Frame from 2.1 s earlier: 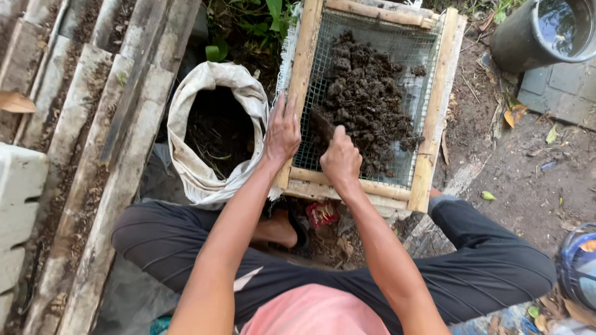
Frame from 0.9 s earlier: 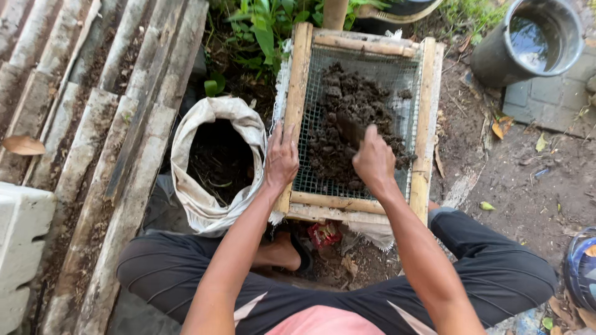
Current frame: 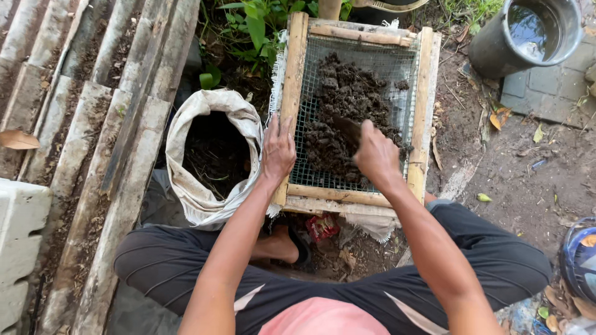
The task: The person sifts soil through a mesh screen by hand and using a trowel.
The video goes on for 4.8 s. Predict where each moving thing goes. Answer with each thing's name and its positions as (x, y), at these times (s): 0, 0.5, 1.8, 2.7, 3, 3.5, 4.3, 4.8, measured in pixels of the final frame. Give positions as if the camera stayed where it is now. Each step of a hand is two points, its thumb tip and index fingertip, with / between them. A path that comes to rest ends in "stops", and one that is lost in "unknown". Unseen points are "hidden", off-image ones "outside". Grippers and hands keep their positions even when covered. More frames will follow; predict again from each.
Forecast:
dark metal trowel blade: (347, 129) (332, 127) (319, 150) (365, 103) (366, 101) (358, 95) (355, 91) (334, 84)
pile of dark clumpy soil: (352, 114) (356, 109) (360, 112) (351, 118) (351, 118) (350, 122) (348, 121) (351, 129)
right hand: (367, 152)/(365, 138) (352, 146)/(347, 132) (342, 166)/(337, 155) (380, 121)/(379, 108) (384, 120)/(379, 112) (372, 109)/(372, 102) (371, 106)/(371, 99) (342, 101)/(347, 93)

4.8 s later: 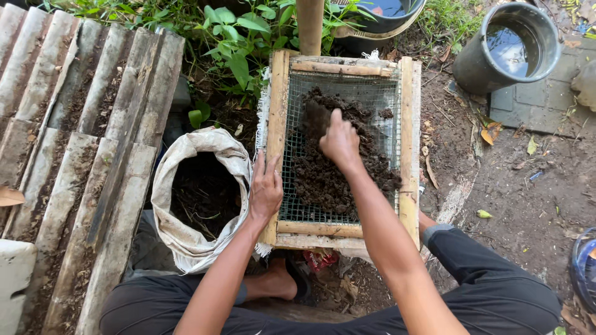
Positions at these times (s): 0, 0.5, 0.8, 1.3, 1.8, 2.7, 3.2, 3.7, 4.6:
dark metal trowel blade: (318, 119) (350, 184) (339, 146) (349, 159) (353, 151) (358, 210) (357, 149) (354, 180) (344, 158)
pile of dark clumpy soil: (337, 163) (338, 151) (332, 155) (332, 143) (330, 141) (336, 141) (335, 132) (333, 140) (336, 131)
left hand: (275, 172)/(280, 154) (276, 171)/(281, 153) (275, 172)/(281, 154) (275, 170)/(282, 152) (277, 171)/(282, 153) (349, 212)/(349, 194) (342, 155)/(343, 148) (334, 173)/(341, 170) (333, 156)/(333, 152)
right hand: (327, 135)/(331, 127) (367, 207)/(366, 195) (356, 159)/(361, 151) (370, 168)/(371, 163) (370, 157)/(374, 153) (363, 221)/(370, 210) (371, 160)/(372, 146) (369, 179)/(367, 175) (354, 161)/(359, 151)

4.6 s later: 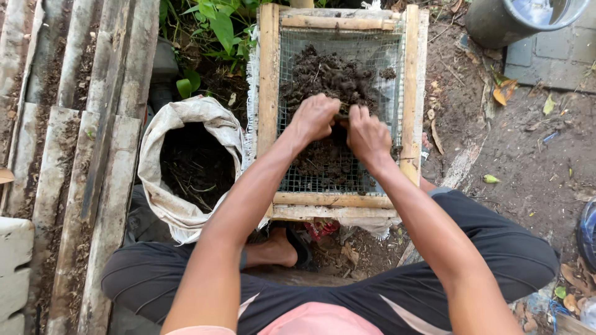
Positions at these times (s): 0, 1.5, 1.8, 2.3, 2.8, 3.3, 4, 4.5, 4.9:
dark metal trowel blade: (341, 124) (337, 156) (329, 133) (311, 141) (311, 146) (320, 144) (360, 108) (343, 149) (333, 152)
pile of dark clumpy soil: (331, 93) (331, 107) (326, 104) (325, 101) (322, 102) (322, 100) (328, 105) stops
left hand: (329, 121)/(329, 117) (291, 94)/(276, 92) (266, 106)/(246, 92) (262, 103)/(244, 96) stops
right hand: (351, 127)/(356, 116) (342, 160)/(358, 144) (332, 138)/(350, 123) (316, 149)/(335, 140) (314, 150)/(333, 142) (326, 151)/(345, 142) (367, 108)/(385, 97) (344, 153)/(361, 144) (338, 160)/(355, 149)

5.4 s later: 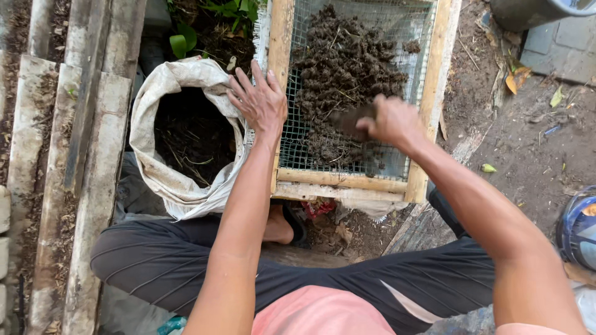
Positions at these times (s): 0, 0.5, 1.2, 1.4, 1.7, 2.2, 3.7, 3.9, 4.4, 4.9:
dark metal trowel blade: (353, 120) (348, 122) (300, 152) (330, 108) (337, 104) (337, 111) (332, 89) (311, 140) (327, 109) (352, 112)
pile of dark clumpy soil: (347, 80) (348, 78) (343, 76) (344, 69) (342, 70) (344, 72) (338, 73) (346, 72) (347, 73) (345, 76)
left hand: (269, 73)/(252, 61) (268, 74)/(251, 61) (267, 75)/(249, 62) (266, 74)/(249, 62) (268, 76)/(250, 64) (266, 73)/(252, 63) (265, 74)/(247, 62) (265, 73)/(248, 61) (285, 169)/(278, 159) (287, 178)/(285, 171)
right hand: (362, 121)/(377, 116) (354, 122)/(375, 116) (306, 151)/(319, 144) (335, 110)/(356, 102) (338, 106)/(365, 99) (337, 120)/(357, 112) (340, 92)/(362, 84) (322, 140)/(335, 134) (333, 116)/(355, 107) (352, 118)/(377, 112)

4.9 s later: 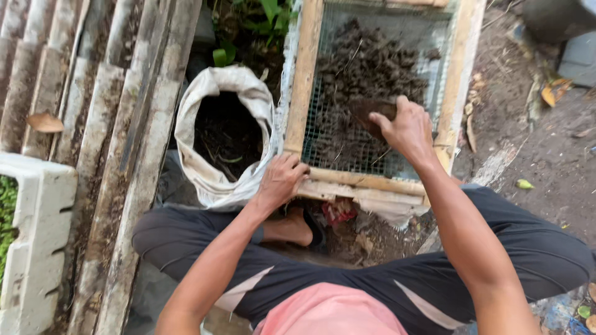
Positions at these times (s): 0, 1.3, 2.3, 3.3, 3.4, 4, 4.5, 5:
dark metal trowel blade: (372, 114) (345, 104) (336, 75) (328, 134) (328, 134) (336, 137) (386, 73) (372, 136)
pile of dark clumpy soil: (365, 82) (369, 73) (374, 69) (371, 74) (373, 72) (375, 75) (365, 79) (373, 81)
left hand: (308, 176)/(306, 169) (314, 140)/(309, 117) (301, 101)/(289, 80) stops
right hand: (371, 120)/(396, 115) (351, 111)/(371, 106) (338, 82)/(359, 77) (331, 143)/(349, 133) (334, 141)/(350, 129) (345, 143)/(362, 134) (388, 80)/(409, 75) (376, 141)/(394, 137)

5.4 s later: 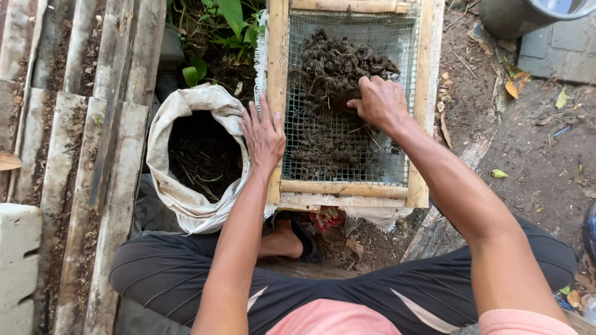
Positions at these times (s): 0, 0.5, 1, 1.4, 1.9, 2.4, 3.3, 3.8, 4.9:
dark metal trowel blade: (346, 99) (337, 151) (353, 133) (336, 127) (318, 107) (312, 125) (317, 128) (316, 86) (326, 72)
pile of dark clumpy soil: (341, 82) (345, 86) (344, 84) (343, 85) (343, 82) (347, 87) (349, 89) (341, 99) (338, 104)
right hand: (351, 105)/(366, 95) (346, 153)/(361, 148) (359, 143)/(376, 131) (343, 132)/(359, 123) (325, 112)/(342, 104) (317, 134)/(334, 125) (322, 137)/(337, 127) (323, 97)/(339, 85) (333, 82)/(348, 73)

